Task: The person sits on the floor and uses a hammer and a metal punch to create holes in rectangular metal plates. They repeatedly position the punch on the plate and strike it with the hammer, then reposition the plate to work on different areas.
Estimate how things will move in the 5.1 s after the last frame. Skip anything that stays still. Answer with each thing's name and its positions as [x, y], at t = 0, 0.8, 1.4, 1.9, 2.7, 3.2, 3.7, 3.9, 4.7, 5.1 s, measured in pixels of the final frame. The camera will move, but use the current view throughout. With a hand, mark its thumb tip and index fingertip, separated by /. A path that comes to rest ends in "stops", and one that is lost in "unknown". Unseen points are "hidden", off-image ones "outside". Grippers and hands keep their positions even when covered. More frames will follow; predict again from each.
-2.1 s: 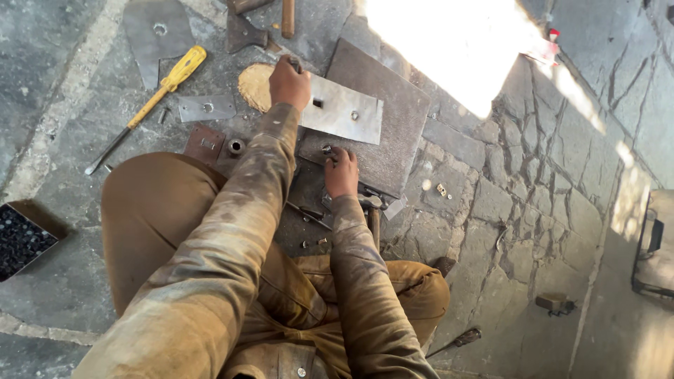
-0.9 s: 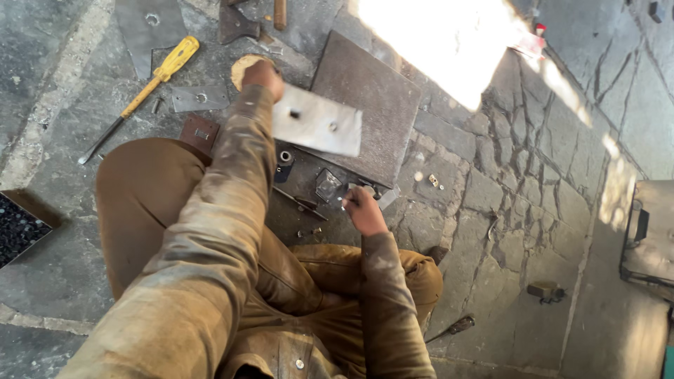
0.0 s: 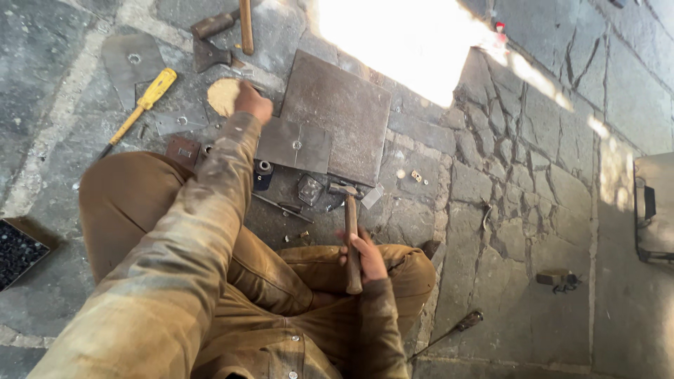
large rectangular metal plate with two holes: [286, 143] [280, 137] [281, 136] [285, 137] [362, 203] [349, 212] [355, 209] [355, 208] [346, 204] [347, 194]
ball-peen hammer with dark wooden handle: [352, 232] [368, 178] [346, 165] [356, 265] [379, 295] [354, 291] [354, 290] [352, 285] [355, 259] [349, 239]
short metal punch: [256, 91] [305, 128] [305, 138] [312, 179] hidden hidden hidden hidden hidden hidden
left hand: [261, 100]/[247, 85] [309, 134]/[306, 124] [305, 139]/[310, 133] [314, 177]/[308, 166] [386, 190]/[402, 180] [360, 209]/[359, 207] [365, 211]/[363, 210] [364, 207]/[363, 203] [356, 198]/[356, 197] [360, 185]/[359, 181]
right hand: [354, 237]/[351, 223] [353, 225]/[380, 193] [337, 211]/[358, 182] [349, 273]/[348, 252] [371, 237]/[366, 228] [354, 227]/[348, 217] [358, 228]/[360, 212] [358, 230]/[358, 214] [349, 225]/[346, 216] [350, 213]/[352, 202]

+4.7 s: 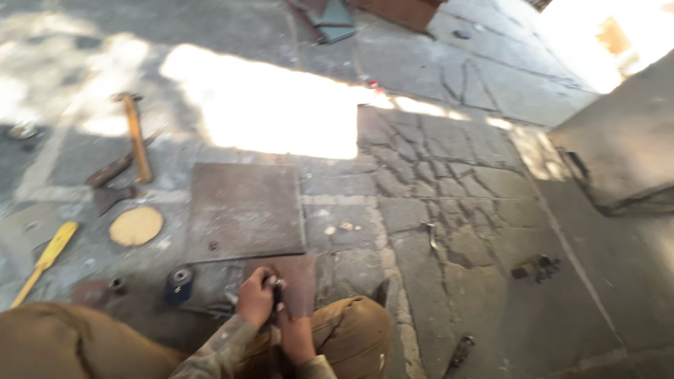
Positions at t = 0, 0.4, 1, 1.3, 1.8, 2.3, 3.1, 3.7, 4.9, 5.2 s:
large rectangular metal plate with two holes: [280, 284] [282, 273] [278, 291] [243, 243] [223, 213] [225, 213] [227, 215] [229, 216] [229, 195] [231, 197]
ball-peen hammer with dark wooden handle: [274, 342] [265, 322] [280, 332] [287, 337] [274, 291] [277, 201] [237, 203] [239, 219] [232, 201] [230, 227]
left hand: [272, 277]/[274, 275] [274, 263]/[273, 259] [255, 281]/[262, 256] [225, 227]/[218, 220] [203, 217]/[189, 218] [208, 219]/[190, 222] [209, 220]/[192, 224] [206, 225]/[195, 223] [203, 205]/[196, 200] [204, 205]/[198, 200]
right hand: [281, 305]/[277, 297] [283, 292]/[284, 280] [302, 303]/[301, 285] [295, 349]/[302, 322] [264, 337]/[297, 292] [243, 231]/[268, 201] [235, 232]/[245, 204] [239, 245]/[248, 217] [232, 239]/[244, 206] [233, 258]/[240, 226]

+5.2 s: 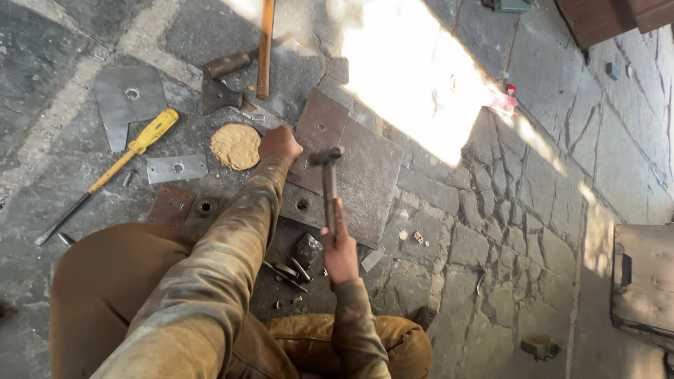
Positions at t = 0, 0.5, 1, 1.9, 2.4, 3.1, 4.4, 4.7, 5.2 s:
large rectangular metal plate with two holes: [316, 140] [318, 139] [315, 137] [307, 161] [307, 158] [308, 161] [317, 142] [318, 142] [322, 134]
ball-peen hammer with dark wooden handle: [330, 197] [333, 194] [329, 195] [350, 196] [325, 173] [334, 175] [325, 188] [331, 188] [315, 312]
left hand: [298, 146]/[291, 134] [296, 146]/[292, 137] [297, 143]/[290, 136] [303, 160]/[280, 134] [305, 161]/[281, 136] [304, 160]/[282, 134] [298, 138]/[295, 126] [298, 139]/[294, 126] [312, 129]/[301, 117]
right hand: [321, 233]/[339, 201] [324, 226]/[347, 200] [324, 228]/[343, 200] [334, 237]/[361, 208] [321, 199]/[335, 171] [326, 206]/[341, 178] [317, 222]/[331, 192] [321, 222]/[338, 193] [313, 356]/[321, 316]

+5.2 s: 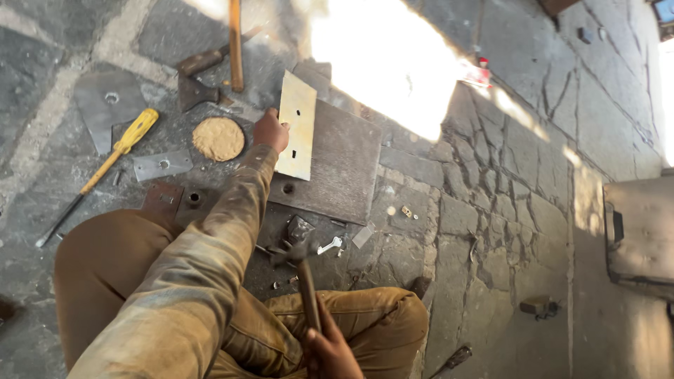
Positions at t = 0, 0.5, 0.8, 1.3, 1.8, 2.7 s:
large rectangular metal plate with two holes: [296, 126] [360, 250] [350, 251] [349, 248] [325, 217] [318, 203]
ball-peen hammer with dark wooden handle: [307, 295] [298, 359] [298, 359] [298, 359] [298, 359] [298, 352]
small rectangular metal plate with a center hole: [163, 164] [163, 164] hidden hidden hidden [190, 142]
left hand: [287, 124]/[275, 114] [327, 232]/[333, 235] [317, 232]/[322, 237] [318, 240]/[324, 246] [200, 168]/[206, 158] [193, 150]/[172, 138]
right hand: [306, 333]/[313, 298] [350, 289]/[341, 277] [344, 300]/[341, 288] [335, 298]/[339, 274] [331, 246]/[324, 242] outside/[293, 328]

